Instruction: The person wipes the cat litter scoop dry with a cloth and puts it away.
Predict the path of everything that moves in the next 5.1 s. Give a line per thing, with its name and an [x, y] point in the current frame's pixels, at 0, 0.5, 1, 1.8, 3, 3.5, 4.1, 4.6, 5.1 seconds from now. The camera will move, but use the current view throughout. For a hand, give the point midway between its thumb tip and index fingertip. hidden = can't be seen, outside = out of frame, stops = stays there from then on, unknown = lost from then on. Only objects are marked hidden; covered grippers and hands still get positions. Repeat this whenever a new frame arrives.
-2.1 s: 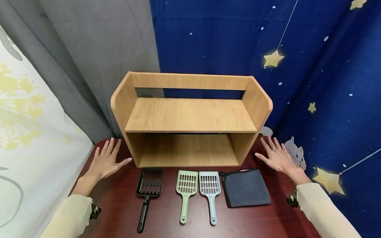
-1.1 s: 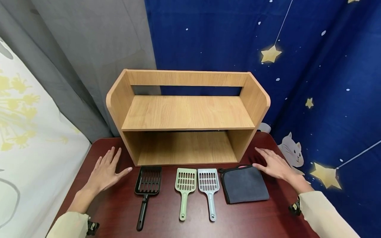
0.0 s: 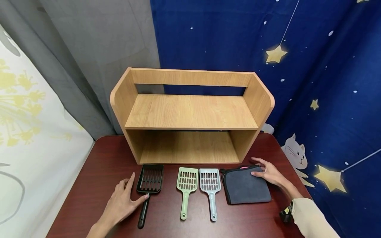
black litter scoop: [149, 188] [149, 188] [149, 189] [150, 185] [152, 178] [168, 172] [188, 171] [199, 174] [204, 176]
dark gray cloth with pink lining: [246, 186] [246, 186] [247, 186] [248, 187] [243, 173] [234, 167] [227, 159] [212, 154] [202, 156]
left hand: [137, 185] [143, 195] [146, 200] [137, 197] [138, 191] [151, 183] [169, 177] [180, 175] [183, 175]
right hand: [249, 167] [248, 167] [249, 168] [252, 171] [251, 160] [241, 158] [230, 152] [217, 150] [207, 154]

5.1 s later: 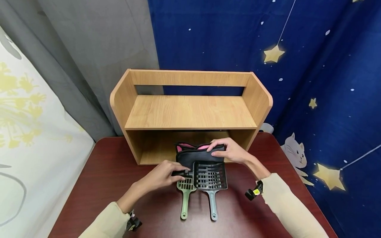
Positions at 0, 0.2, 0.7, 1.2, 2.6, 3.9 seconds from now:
black litter scoop: [204, 175] [198, 174] [205, 175] [196, 171] stops
dark gray cloth with pink lining: [201, 156] [209, 155] [200, 156] [219, 155] [213, 160] [216, 163]
left hand: [183, 175] [178, 175] [185, 175] [176, 172] [185, 170] [189, 171]
right hand: [207, 154] [213, 153] [205, 154] [220, 149] [199, 163] [199, 163]

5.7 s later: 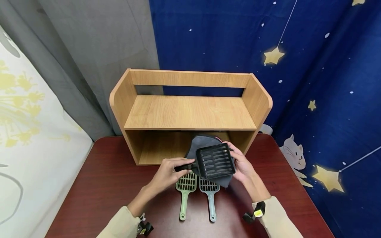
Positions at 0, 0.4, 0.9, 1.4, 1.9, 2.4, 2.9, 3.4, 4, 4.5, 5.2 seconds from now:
black litter scoop: [208, 163] [206, 164] [203, 165] [209, 167] [197, 164] [190, 161] [188, 157] [188, 159] [190, 164] [188, 166] [170, 126]
dark gray cloth with pink lining: [208, 147] [217, 150] [227, 159] [204, 151] [228, 158] [227, 161] [207, 163] [210, 164] [216, 164] [219, 170] [229, 169]
left hand: [189, 167] [187, 167] [183, 168] [189, 169] [178, 168] [172, 169] [178, 170] [176, 173] [174, 174] [169, 175] [152, 140]
right hand: [222, 148] [226, 148] [229, 149] [221, 152] [234, 149] [229, 155] [194, 178] [200, 174] [212, 165] [221, 160] [230, 160]

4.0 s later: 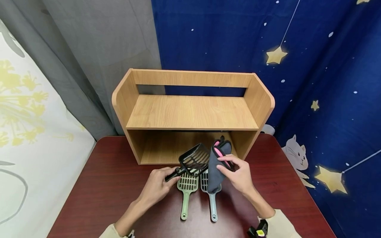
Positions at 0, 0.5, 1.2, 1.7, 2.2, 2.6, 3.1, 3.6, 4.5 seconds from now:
black litter scoop: [191, 163] [189, 165] [172, 126] [159, 108] [158, 106] [161, 103] [164, 103] stops
dark gray cloth with pink lining: [218, 164] [221, 170] [230, 169] [239, 167] [244, 171] [243, 172] stops
left hand: [176, 174] [170, 175] [153, 140] [145, 118] [146, 113] [150, 109] [154, 107] [157, 105] [152, 158]
right hand: [213, 165] [222, 160] [231, 160] [240, 157] [244, 163] [245, 165] [243, 166] [242, 167] [247, 167]

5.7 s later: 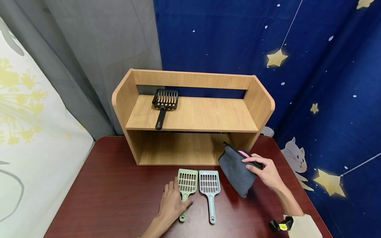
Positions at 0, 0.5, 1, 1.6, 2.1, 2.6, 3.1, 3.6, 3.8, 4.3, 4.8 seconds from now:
green litter scoop: [186, 188] [183, 184] [180, 182] [183, 181] [193, 185] [203, 191] [192, 184] [205, 189] [200, 186] [190, 177] [196, 177]
dark gray cloth with pink lining: [238, 170] [237, 171] [235, 171] [228, 168] [212, 166] [198, 169] [212, 169] [198, 168] [204, 168] [223, 167] [215, 173]
left hand: [180, 189] [172, 187] [168, 190] [169, 185] [179, 186] [188, 189] [179, 185] [191, 188] [185, 186] [177, 180] [184, 179]
right hand: [242, 164] [241, 166] [239, 166] [231, 162] [217, 164] [203, 168] [215, 169] [202, 168] [209, 169] [225, 161] [206, 169]

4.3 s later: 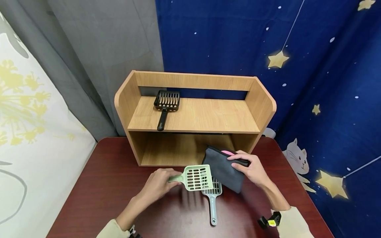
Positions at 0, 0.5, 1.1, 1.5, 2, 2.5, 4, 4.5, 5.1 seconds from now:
green litter scoop: [192, 178] [198, 178] [198, 178] [196, 179] [200, 178] [199, 174] [199, 169] [209, 171] [202, 169]
dark gray cloth with pink lining: [224, 169] [217, 174] [215, 173] [213, 174] [220, 176] [223, 171] [225, 163] [207, 155] [226, 165]
left hand: [178, 181] [185, 180] [189, 180] [190, 180] [189, 180] [184, 178] [184, 172] [193, 174] [187, 173]
right hand: [226, 163] [208, 170] [203, 172] [198, 174] [208, 172] [222, 163] [233, 155] [220, 157] [232, 158]

